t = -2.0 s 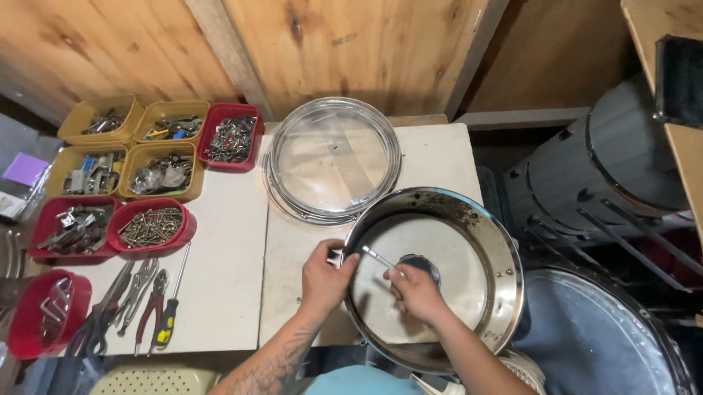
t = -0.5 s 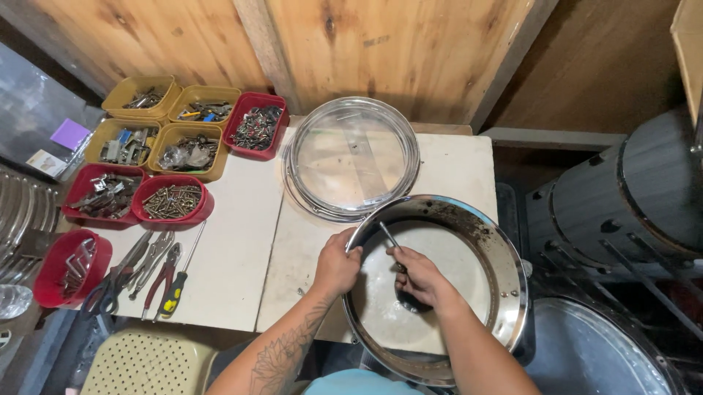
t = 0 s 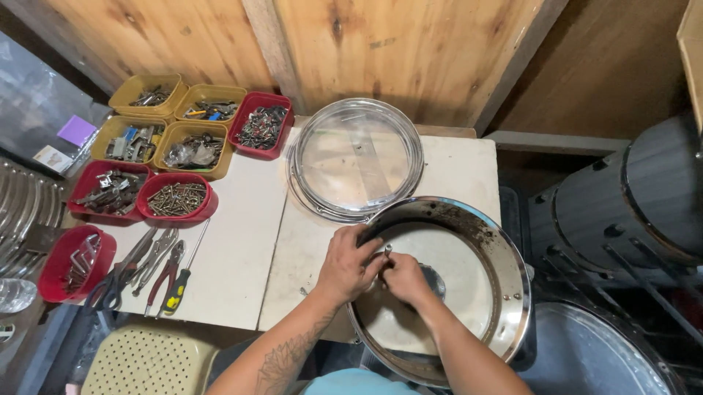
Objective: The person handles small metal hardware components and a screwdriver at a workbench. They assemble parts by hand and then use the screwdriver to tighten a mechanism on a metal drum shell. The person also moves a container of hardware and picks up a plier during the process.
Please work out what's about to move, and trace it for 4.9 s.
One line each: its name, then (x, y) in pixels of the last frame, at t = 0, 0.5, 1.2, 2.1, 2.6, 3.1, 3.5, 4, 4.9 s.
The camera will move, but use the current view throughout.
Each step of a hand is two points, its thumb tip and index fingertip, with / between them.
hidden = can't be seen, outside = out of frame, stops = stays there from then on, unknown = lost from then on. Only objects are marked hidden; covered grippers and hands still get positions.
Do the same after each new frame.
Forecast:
yellow and black screwdriver: (185, 272) (185, 272) (185, 272) (189, 263) (240, 215) (306, 193) (315, 196) (315, 196) (326, 189)
small metal socket wrench: (387, 255) (395, 242) (397, 226) (407, 228) (405, 235) stops
left hand: (384, 257)/(379, 242) (364, 259)/(359, 226) (353, 251)/(347, 233) (184, 292)/(179, 278) (233, 207)/(236, 196) (288, 176)/(288, 169) (295, 176)/(295, 170) (295, 174)/(295, 170) (317, 167)/(312, 168)
right hand: (380, 266)/(378, 266) (372, 255)/(375, 249) (370, 237)/(373, 235) (386, 240)/(385, 236) (387, 245)/(386, 238) (381, 245)/(382, 240) stops

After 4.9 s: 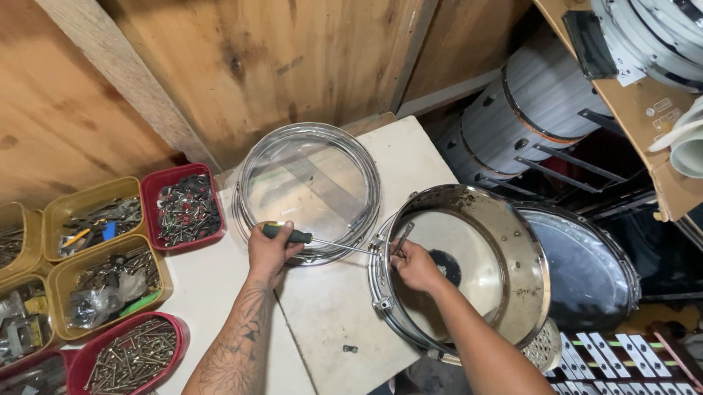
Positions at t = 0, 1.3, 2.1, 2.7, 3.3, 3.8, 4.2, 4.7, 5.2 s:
yellow and black screwdriver: (314, 239) (314, 241) (314, 241) (315, 239) (301, 256) (312, 285) (315, 292) (321, 294) (323, 298)
small metal socket wrench: (401, 239) (403, 237) (404, 239) (403, 256) (419, 266) (418, 261) (417, 257) (411, 256) (408, 255)
left hand: (287, 222)/(276, 225) (289, 225)/(277, 230) (289, 226)/(277, 231) (289, 224)/(279, 231) (272, 240)/(260, 245) (281, 267)/(268, 273) (282, 275)/(270, 284) (274, 282)/(270, 294) (274, 291)/(268, 297)
right hand: (391, 260)/(387, 253) (396, 265)/(391, 260) (388, 268)/(392, 262) (391, 265)/(389, 265) (405, 272)/(402, 262) (403, 282)/(400, 272) stops

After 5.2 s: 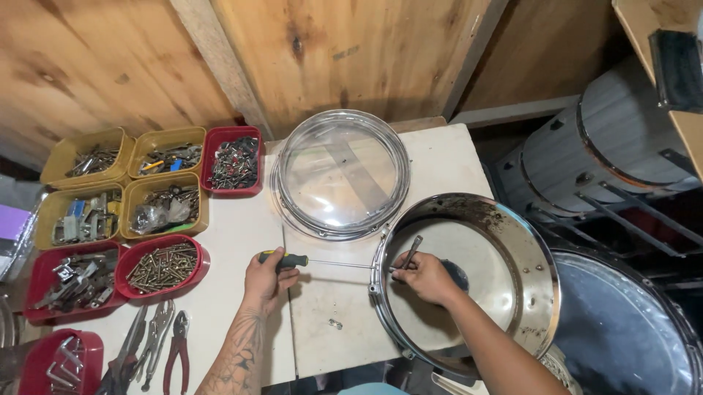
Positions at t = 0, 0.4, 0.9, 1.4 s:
small metal socket wrench: (411, 252) (399, 252) stops
right hand: (394, 276)/(394, 265) (384, 274)/(384, 263) (382, 275)/(380, 268) (384, 275)/(382, 272)

